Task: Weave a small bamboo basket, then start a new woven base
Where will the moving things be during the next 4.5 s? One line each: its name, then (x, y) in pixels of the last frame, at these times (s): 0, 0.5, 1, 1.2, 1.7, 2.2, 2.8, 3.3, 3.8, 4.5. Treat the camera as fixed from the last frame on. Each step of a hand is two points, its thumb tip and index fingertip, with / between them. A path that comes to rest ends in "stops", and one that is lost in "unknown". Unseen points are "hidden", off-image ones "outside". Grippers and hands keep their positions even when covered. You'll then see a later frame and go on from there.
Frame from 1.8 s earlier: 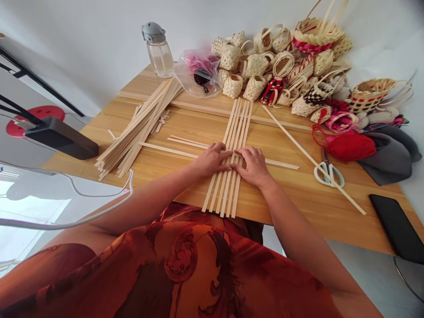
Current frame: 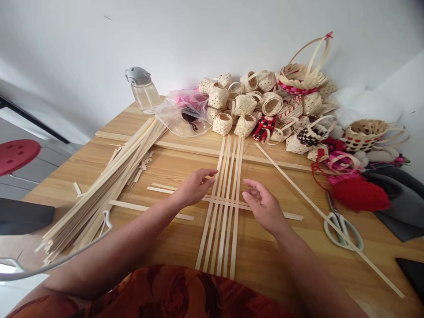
long bamboo strip: (317, 209) (317, 209) (317, 209) (317, 209) (317, 209) (317, 209) (319, 209) (289, 185) (246, 183) (239, 183)
left hand: (214, 179)/(217, 171) (217, 177)/(221, 165) (224, 168)/(219, 168) (230, 171)/(222, 168) (223, 177)/(224, 174) (234, 172)/(232, 167) (241, 167)/(235, 165) (239, 167)/(237, 168) (228, 173)/(227, 154) (216, 211)/(226, 207)
right hand: (244, 193)/(243, 181) (235, 185)/(240, 173) (231, 188)/(233, 182) (231, 188)/(232, 181) (231, 188)/(231, 181) (232, 188)/(229, 184) (275, 182)/(276, 175) (269, 177)/(263, 174) (247, 186)/(240, 179) (241, 184)/(235, 183)

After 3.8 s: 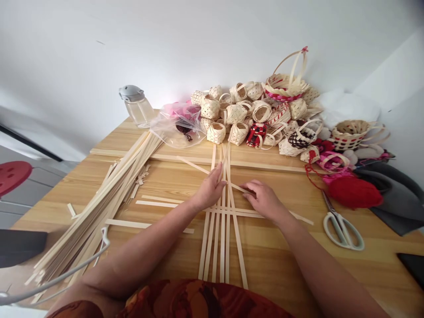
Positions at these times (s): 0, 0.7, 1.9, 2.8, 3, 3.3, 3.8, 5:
long bamboo strip: (244, 190) (237, 190) (234, 189) (237, 197) (240, 198) (242, 198) (241, 200) (240, 204)
left hand: (225, 181)/(223, 162) (216, 221)/(226, 216) (215, 220)/(225, 216) (216, 216)/(216, 195) (217, 219)/(214, 194) (218, 220)/(213, 193) (218, 219)/(214, 196) (217, 219)/(210, 202)
right hand: (245, 193)/(238, 186) (239, 191)/(233, 191) (238, 188)/(236, 192) (237, 196)/(236, 199) (236, 197)/(240, 201) (238, 196)/(240, 198) (237, 200)/(238, 201) (234, 201)/(239, 206)

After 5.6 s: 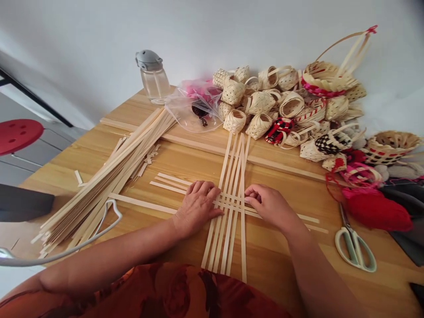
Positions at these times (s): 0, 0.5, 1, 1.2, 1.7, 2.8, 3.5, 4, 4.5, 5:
long bamboo strip: (237, 198) (230, 197) stops
left hand: (222, 212)/(220, 193) (222, 211)/(228, 197) (221, 211)/(228, 197) (221, 211)/(228, 198) (221, 211)/(233, 204) (223, 212)/(233, 210) (223, 212)/(233, 209) (222, 211)/(231, 202) (221, 212)/(230, 203) (222, 213)/(232, 208)
right hand: (249, 197)/(247, 198) (246, 233)/(245, 211) (241, 235)/(243, 215) (239, 236)/(242, 215) (235, 236)/(240, 211) (239, 217)/(239, 202) (233, 215)/(237, 200) (236, 216)/(243, 196) (236, 215)/(237, 199) (237, 200)/(245, 189)

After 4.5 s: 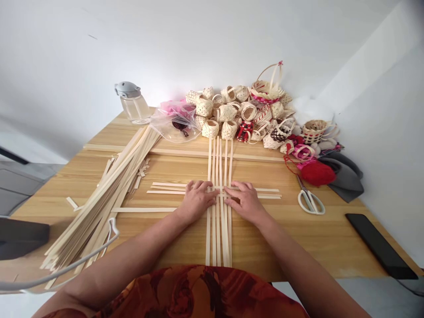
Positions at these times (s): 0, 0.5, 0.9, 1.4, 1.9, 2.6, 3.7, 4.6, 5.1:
long bamboo strip: (216, 187) (218, 188) (218, 188) (219, 188) (221, 188) (220, 188) (224, 191) stops
left hand: (214, 201)/(219, 192) (215, 201)/(222, 196) (215, 201)/(222, 195) (217, 202)/(226, 199) (221, 198)/(227, 194) (221, 198)/(223, 197) (216, 225)/(222, 214) (215, 227)/(215, 224) (221, 230)/(222, 219)
right hand: (226, 200)/(224, 188) (225, 189)/(229, 179) (224, 189)/(228, 178) (225, 188)/(229, 179) (228, 186)/(229, 180) (225, 186)/(227, 179) (222, 189)/(227, 178) stops

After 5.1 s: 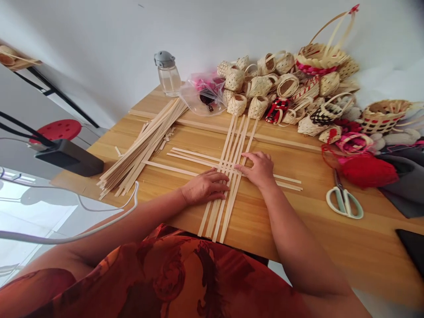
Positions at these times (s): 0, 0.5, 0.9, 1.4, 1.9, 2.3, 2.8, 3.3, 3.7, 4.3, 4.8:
left hand: (226, 198)/(229, 190) (226, 199)/(234, 194) (226, 199)/(234, 193) (226, 199)/(237, 195) (227, 198)/(238, 190) (228, 198)/(239, 191) (227, 198)/(238, 186) (226, 199)/(240, 185) (227, 199)/(243, 185) (227, 197)/(240, 185) (226, 198)/(239, 185)
right hand: (235, 164)/(242, 154) (240, 163)/(241, 154) (239, 180)/(243, 154) (239, 180)/(242, 153) (239, 179)/(242, 154) (244, 159)/(247, 156) (241, 160)/(243, 162) (241, 160)/(243, 163) (241, 162)/(244, 164) (240, 161)/(243, 163) (240, 163)/(240, 159)

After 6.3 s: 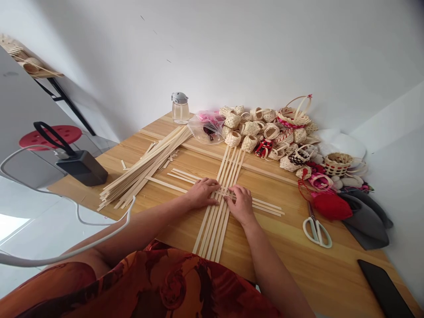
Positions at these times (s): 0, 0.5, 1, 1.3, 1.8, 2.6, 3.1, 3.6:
left hand: (218, 204)/(221, 187) (221, 198)/(224, 188) (219, 193)/(222, 186) (220, 192)/(223, 187) (216, 184)/(216, 180) (206, 183)/(206, 184) (205, 185)/(205, 184) (200, 182)/(200, 183)
right hand: (226, 195)/(228, 189) (225, 195)/(230, 189) (225, 195)/(230, 189) (225, 196)/(230, 189) (225, 196)/(230, 189) (215, 199)/(215, 185) (215, 199)/(214, 186) (215, 199)/(212, 188)

